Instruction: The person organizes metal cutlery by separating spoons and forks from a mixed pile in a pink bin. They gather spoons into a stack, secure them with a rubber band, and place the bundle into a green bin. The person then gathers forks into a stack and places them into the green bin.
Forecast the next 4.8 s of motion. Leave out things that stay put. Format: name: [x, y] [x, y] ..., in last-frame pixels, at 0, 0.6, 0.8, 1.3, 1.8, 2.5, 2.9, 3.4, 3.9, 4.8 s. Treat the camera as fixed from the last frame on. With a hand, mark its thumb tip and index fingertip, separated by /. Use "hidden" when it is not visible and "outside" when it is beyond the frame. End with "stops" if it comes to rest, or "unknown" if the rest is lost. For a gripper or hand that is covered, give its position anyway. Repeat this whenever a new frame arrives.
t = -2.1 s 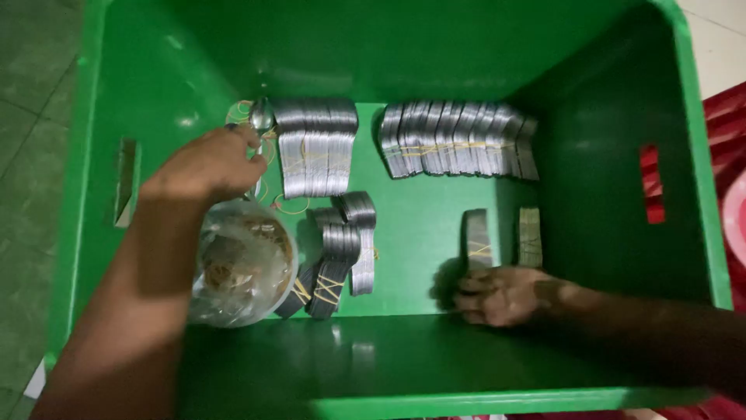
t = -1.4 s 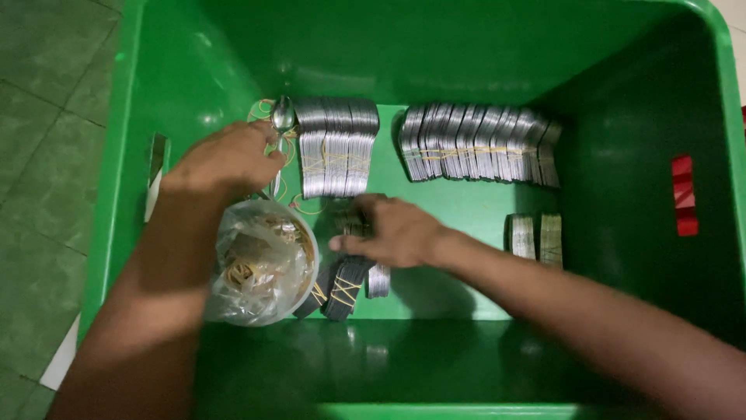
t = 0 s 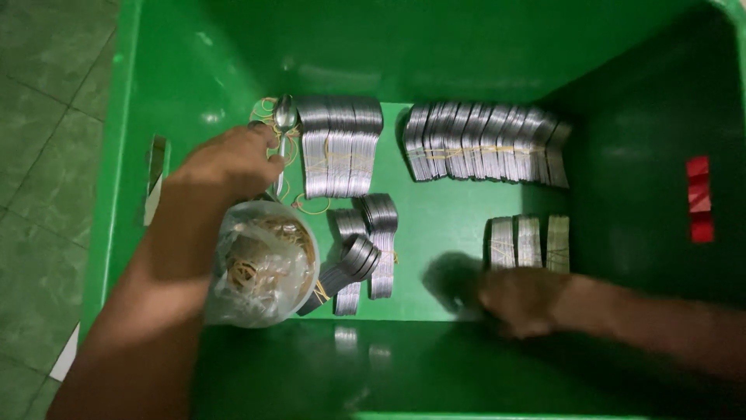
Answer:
banded cutlery bundle: [382, 246] [393, 251] [408, 233] [458, 254] [502, 287] stops
banded cutlery bundle: [342, 274] [342, 274] [342, 274] [342, 274] [342, 274] [418, 290] [458, 290] [458, 273] [458, 292] [458, 292]
banded cutlery bundle: [347, 259] [347, 259] [347, 259] [347, 259] [347, 259] [347, 259] [347, 259] [349, 264] [347, 265] [381, 264]
left hand: [277, 153]/[269, 147] [283, 157]/[278, 149] [277, 151]/[271, 144] [282, 144]/[275, 139] [300, 153]/[293, 142] [294, 152]/[285, 143] [355, 191]/[350, 168] [345, 228]/[349, 214] [338, 223]/[353, 211] [348, 273]/[331, 265]
right hand: [501, 319]/[509, 321] [383, 213]/[387, 198] [407, 213]/[405, 185] [464, 282]/[423, 278] [467, 319]/[466, 311] [456, 336]/[462, 313] [464, 333]/[471, 327] [438, 325]/[420, 295] [520, 247]/[502, 205] [546, 235]/[535, 208]

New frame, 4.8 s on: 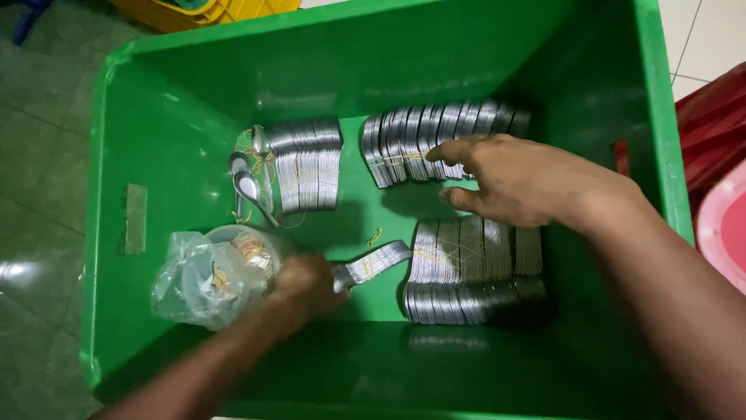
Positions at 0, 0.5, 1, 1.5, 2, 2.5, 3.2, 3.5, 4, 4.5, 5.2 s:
banded cutlery bundle: [365, 267] [371, 273] [391, 257] [402, 277] [402, 277] [398, 283] stops
banded cutlery bundle: [328, 162] [328, 162] [328, 162] [328, 162] [328, 162] [323, 164] [343, 211] [344, 233] [352, 239] [359, 267] [373, 283]
left hand: [337, 284]/[321, 280] [352, 306]/[322, 302] [400, 293]/[364, 296] [394, 329]/[375, 311] [389, 328]/[382, 303] [346, 152]/[301, 122] [343, 222]/[339, 204] [350, 228]/[353, 225] [360, 247]/[341, 232] [370, 293]/[350, 284] [325, 218]/[316, 216]
right hand: [454, 200]/[450, 177] [454, 201]/[446, 176] [455, 198]/[443, 161] [453, 197]/[447, 157] [457, 185]/[451, 148] [461, 175]/[455, 136] [471, 168]/[466, 143] [466, 167]/[459, 132] [461, 171]/[461, 155] [464, 168]/[461, 150] [467, 164]/[457, 133]

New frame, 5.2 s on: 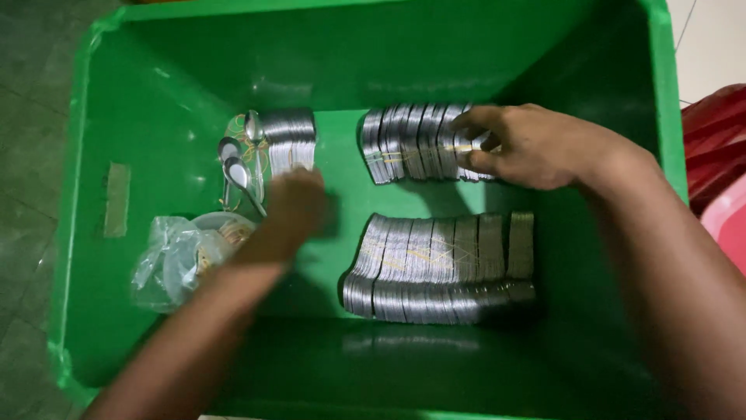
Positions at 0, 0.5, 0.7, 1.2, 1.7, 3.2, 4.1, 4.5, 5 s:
banded cutlery bundle: [303, 152] [297, 146] [293, 152] [311, 217] [314, 250] [311, 242] [318, 248] [317, 246] [307, 257]
left hand: [317, 204]/[307, 202] [315, 152]/[279, 146] [308, 155]/[276, 150] [315, 209]/[316, 205] [327, 247]/[316, 252] [352, 259]/[326, 244] [351, 280]/[337, 253] [330, 267]/[331, 258] [328, 266]/[313, 255]
right hand: [474, 161]/[464, 130] [468, 170]/[465, 154] [467, 172]/[464, 154] [460, 177]/[455, 157] [462, 178]/[453, 154] [462, 175]/[458, 149] [466, 174]/[454, 139] [467, 173]/[461, 148] [470, 173]/[462, 152]

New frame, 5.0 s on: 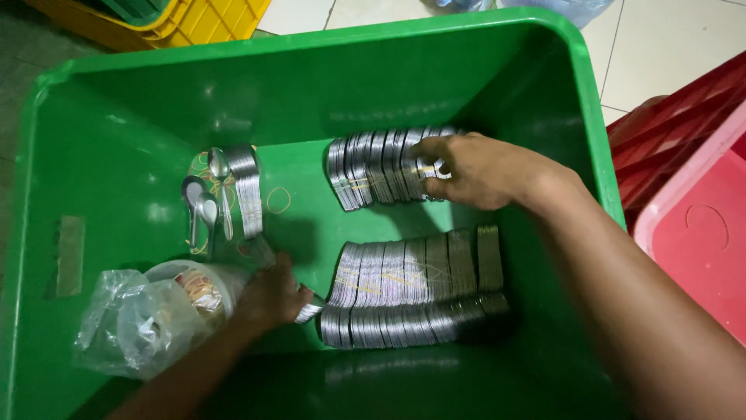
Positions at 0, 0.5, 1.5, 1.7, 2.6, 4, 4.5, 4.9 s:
banded cutlery bundle: [283, 280] [294, 243] [323, 289] stops
banded cutlery bundle: [248, 190] [248, 190] [248, 190] [248, 190] [248, 190] [308, 232] [305, 285] [301, 286]
left hand: [305, 288]/[289, 277] [294, 276]/[298, 241] [336, 295]/[307, 253] [339, 326]/[303, 276] [308, 239]/[289, 248] [299, 248]/[303, 233] [312, 310]/[288, 308] [296, 294]/[290, 301]
right hand: [434, 190]/[427, 170] [426, 192]/[423, 171] [430, 190]/[429, 170] [429, 191]/[421, 161] [430, 191]/[431, 175] [437, 187]/[435, 173] [440, 191]/[440, 178] [440, 192]/[439, 178]

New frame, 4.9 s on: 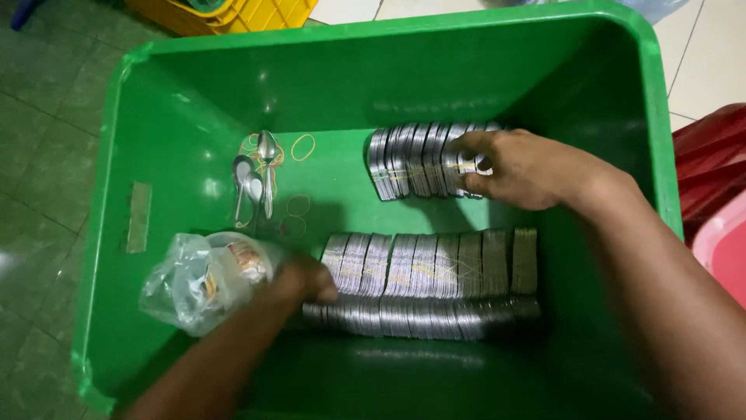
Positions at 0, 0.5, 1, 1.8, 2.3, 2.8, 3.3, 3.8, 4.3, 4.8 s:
banded cutlery bundle: [328, 278] [326, 280] [267, 285] stops
left hand: [324, 284]/[319, 292] [327, 284]/[325, 293] [345, 237]/[340, 220] [354, 241]/[347, 220] [352, 242]/[347, 223] [355, 245]/[347, 219] [351, 247]/[348, 225] [354, 249]/[349, 223] [349, 247]/[342, 225] [356, 244]/[350, 215]
right hand: [465, 185]/[465, 170] [469, 186]/[467, 165] [441, 179]/[444, 164] [362, 173]/[372, 126] [356, 179]/[360, 133] [370, 169]/[376, 120] [365, 188]/[357, 145] [407, 170]/[404, 128] [429, 153]/[429, 115] [371, 172]/[360, 137]

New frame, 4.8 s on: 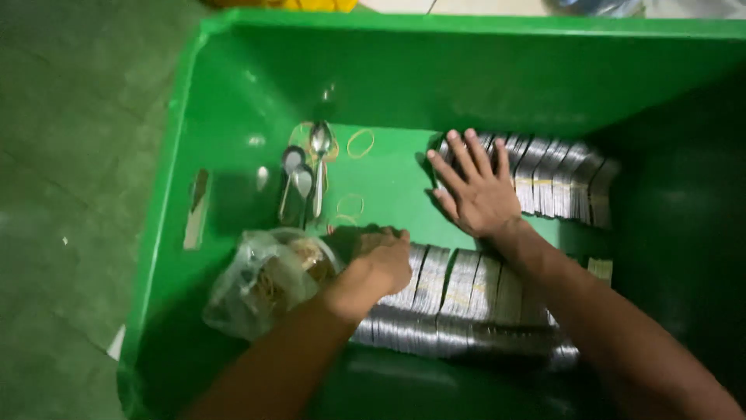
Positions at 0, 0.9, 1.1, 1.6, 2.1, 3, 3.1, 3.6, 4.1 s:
shiny metal spoon: [319, 161] [319, 161] [319, 161] [319, 161] [319, 161] [322, 150] [319, 155] [312, 184] [338, 174]
loose metal spoon: [303, 192] [303, 192] [303, 192] [303, 192] [303, 192] [303, 192] [303, 192] [303, 192] [316, 201]
left hand: [408, 265]/[403, 232] [414, 252]/[410, 231] [417, 253]/[411, 233] [412, 257]/[409, 237] [390, 242]/[390, 230] [263, 115]/[261, 96] [262, 117]/[261, 99] [269, 128]/[266, 107] [283, 161]/[270, 164]
right hand: [437, 193]/[433, 156] [534, 193]/[548, 149] [539, 188]/[555, 143] [536, 187]/[551, 142] [530, 183]/[548, 141] [334, 143]/[345, 117] [336, 138]/[340, 125] [305, 163]/[307, 144] [347, 168]/[345, 169]

